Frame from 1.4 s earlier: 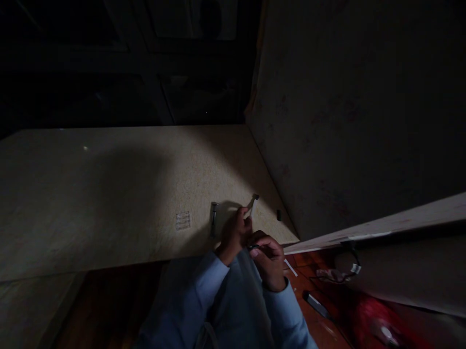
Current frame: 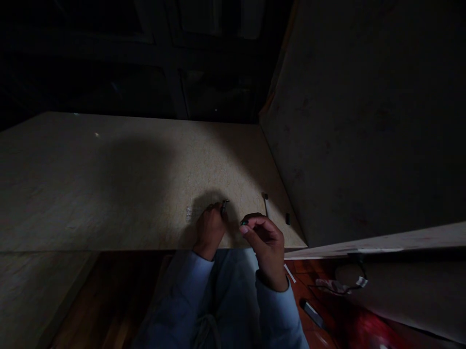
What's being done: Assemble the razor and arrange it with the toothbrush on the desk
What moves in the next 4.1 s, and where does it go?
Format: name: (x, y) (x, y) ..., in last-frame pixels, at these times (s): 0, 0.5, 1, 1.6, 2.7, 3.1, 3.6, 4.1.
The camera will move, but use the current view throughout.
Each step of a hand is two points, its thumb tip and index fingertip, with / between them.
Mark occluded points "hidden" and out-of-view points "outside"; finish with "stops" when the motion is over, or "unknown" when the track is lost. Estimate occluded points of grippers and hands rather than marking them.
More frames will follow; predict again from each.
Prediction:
silver and black razor handle: (223, 210) (197, 232) (179, 260) (173, 262) (209, 244) (208, 250) (221, 249) (206, 249)
black razor blade cartridge: (244, 223) (232, 204) (203, 254) (187, 255) (228, 232) (234, 236) (238, 241) (218, 243)
left hand: (223, 212)/(225, 210) (203, 225)/(202, 223) (189, 265)/(208, 236) (179, 277)/(198, 236) (218, 231)/(226, 232) (209, 232)/(222, 253) (223, 247)/(227, 264) (204, 244)/(201, 268)
right hand: (242, 227)/(245, 227) (229, 210)/(233, 210) (212, 252)/(199, 255) (191, 275)/(194, 246) (223, 245)/(227, 223) (232, 251)/(230, 227) (237, 260)/(233, 230) (218, 261)/(215, 232)

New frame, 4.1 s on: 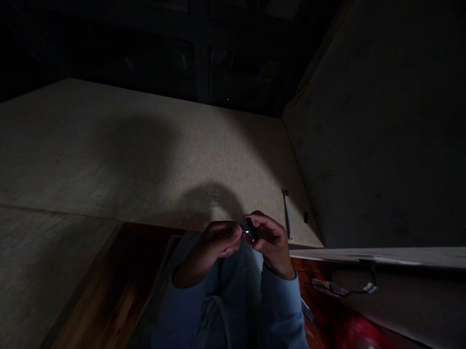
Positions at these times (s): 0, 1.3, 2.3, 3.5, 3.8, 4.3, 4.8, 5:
silver and black razor handle: (239, 234) (226, 234) (237, 230) (237, 230) (231, 228) (193, 220) (178, 218) (185, 218)
black razor blade cartridge: (251, 229) (235, 228) (248, 224) (250, 224) (243, 220) (200, 198) (184, 195) (191, 196)
clear plastic razor cover: (214, 199) (214, 199) (214, 199) (214, 199) (214, 199) (215, 200) (215, 200) (243, 206)
left hand: (245, 228)/(235, 251) (230, 231)/(221, 251) (239, 224)/(232, 244) (240, 221)/(232, 243) (233, 219)/(229, 240) (197, 207)/(207, 205) (181, 205)/(192, 204) (188, 206)/(198, 203)
right hand: (253, 246)/(246, 218) (235, 246)/(234, 220) (247, 238)/(245, 215) (248, 235)/(247, 216) (242, 232)/(242, 213) (211, 207)/(221, 190) (213, 208)/(219, 192) (238, 211)/(244, 198)

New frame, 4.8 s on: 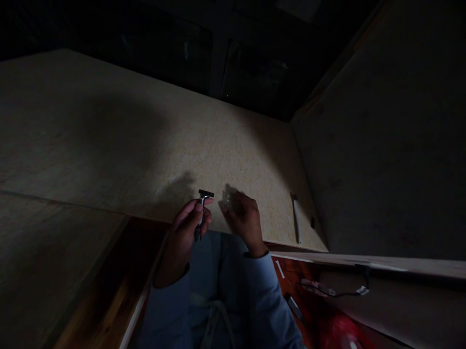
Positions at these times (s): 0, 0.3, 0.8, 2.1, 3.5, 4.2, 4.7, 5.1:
silver and black razor handle: (200, 216) (206, 217) (230, 220) (234, 213) (255, 225) (292, 215) (288, 207) (288, 210)
black razor blade cartridge: (206, 193) (213, 194) (237, 200) (241, 201) (254, 202) (292, 200) (285, 194) (286, 195)
clear plastic razor cover: (229, 200) (258, 207) (307, 216) hidden (303, 210) stops
left hand: (206, 204)/(211, 202) (213, 205)/(216, 202) (240, 209)/(237, 207) (247, 211)/(241, 209) (261, 214)/(258, 214) (278, 228)/(270, 222) (267, 219)/(261, 219) (261, 219)/(257, 221)
right hand: (226, 207)/(233, 191) (253, 212)/(258, 199) (311, 220)/(307, 207) (320, 234)/(308, 215) (262, 234)/(264, 225) (290, 225)/(287, 224) (291, 211)/(289, 216) (264, 225)/(254, 222)

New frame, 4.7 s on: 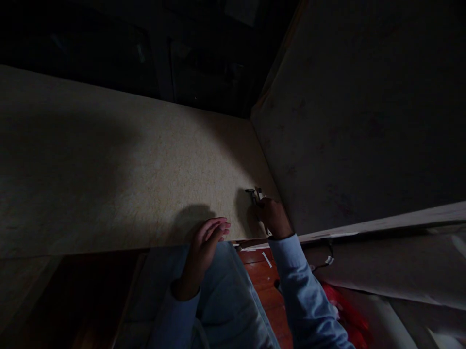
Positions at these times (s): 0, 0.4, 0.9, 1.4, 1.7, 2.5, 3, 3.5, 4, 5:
silver and black razor handle: (254, 203) (254, 205) (254, 205) (254, 205) (254, 205) (254, 205) (254, 205) (256, 202) (229, 212) (174, 231)
black razor blade cartridge: (250, 190) (250, 191) (250, 191) (250, 191) (250, 191) (250, 191) (250, 191) (250, 191) (220, 197) (181, 208)
left hand: (226, 222)/(225, 221) (221, 223)/(220, 225) (202, 221)/(203, 218) (203, 224)/(206, 222) (203, 225)/(206, 222) (204, 226)/(205, 222) (205, 225)/(204, 221) (204, 226)/(206, 222) (205, 225)/(205, 222) (170, 221)/(174, 218)
right hand: (257, 205)/(257, 211) (228, 227)/(218, 227) (206, 225)/(199, 227) (206, 231)/(199, 231) (206, 230)/(199, 231) (205, 230)/(199, 230) (211, 231)/(202, 229) (256, 204)/(253, 205) (231, 217)/(227, 207) (170, 235)/(167, 225)

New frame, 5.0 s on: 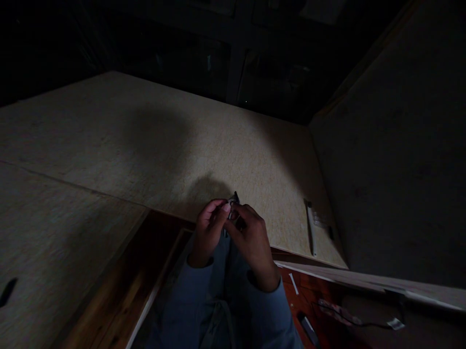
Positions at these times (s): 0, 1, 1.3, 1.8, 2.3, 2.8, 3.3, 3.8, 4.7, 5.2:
silver and black razor handle: (229, 215) (234, 225) (231, 225) (239, 232) (243, 231) (244, 233) (249, 233) (250, 231) (257, 238) (262, 245)
black razor blade cartridge: (237, 198) (241, 202) (237, 203) (248, 214) (250, 213) (251, 216) (253, 217) (251, 214) (256, 220) (260, 221)
left hand: (230, 205)/(229, 204) (233, 206)/(235, 214) (232, 205)/(236, 212) (239, 213)/(242, 222) (243, 212)/(244, 223) (243, 215)/(244, 225) (248, 218)/(250, 225) (245, 214)/(252, 223) (250, 221)/(248, 236) (256, 223)/(251, 235)
right hand: (225, 218)/(223, 208) (238, 223)/(234, 210) (244, 220)/(240, 208) (253, 218)/(251, 211) (255, 217)/(255, 207) (252, 220)/(253, 211) (255, 221)/(256, 214) (255, 221)/(258, 211) (258, 229)/(254, 215) (262, 230)/(256, 215)

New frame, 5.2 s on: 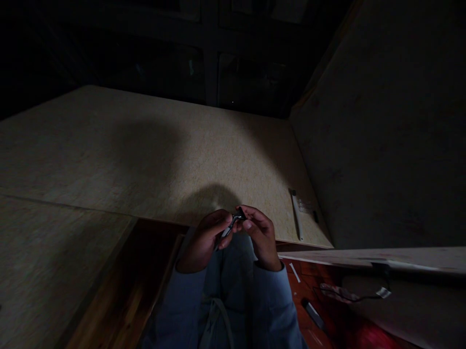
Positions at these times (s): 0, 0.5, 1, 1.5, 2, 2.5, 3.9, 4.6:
silver and black razor handle: (226, 231) (226, 228) (223, 228) (217, 219) (202, 204) (195, 189) (224, 193) (224, 193)
black razor blade cartridge: (241, 213) (242, 214) (241, 215) (249, 212) (237, 212) (235, 210) (309, 218) (310, 209)
clear plastic razor cover: (304, 206) (304, 206) (304, 206) (304, 206) (304, 206) (304, 206) (304, 206) (284, 201)
left hand: (234, 215)/(233, 228) (235, 215)/(233, 227) (233, 217)/(229, 228) (222, 205)/(223, 213) (210, 205)/(204, 199) (198, 190)/(199, 189) (313, 215)/(312, 200) (291, 208)/(294, 192)
right hand: (242, 221)/(237, 209) (242, 224)/(239, 210) (241, 224)/(240, 209) (250, 218)/(245, 207) (236, 217)/(235, 210) (235, 215)/(235, 208) (307, 229)/(305, 208) (308, 217)/(308, 205)

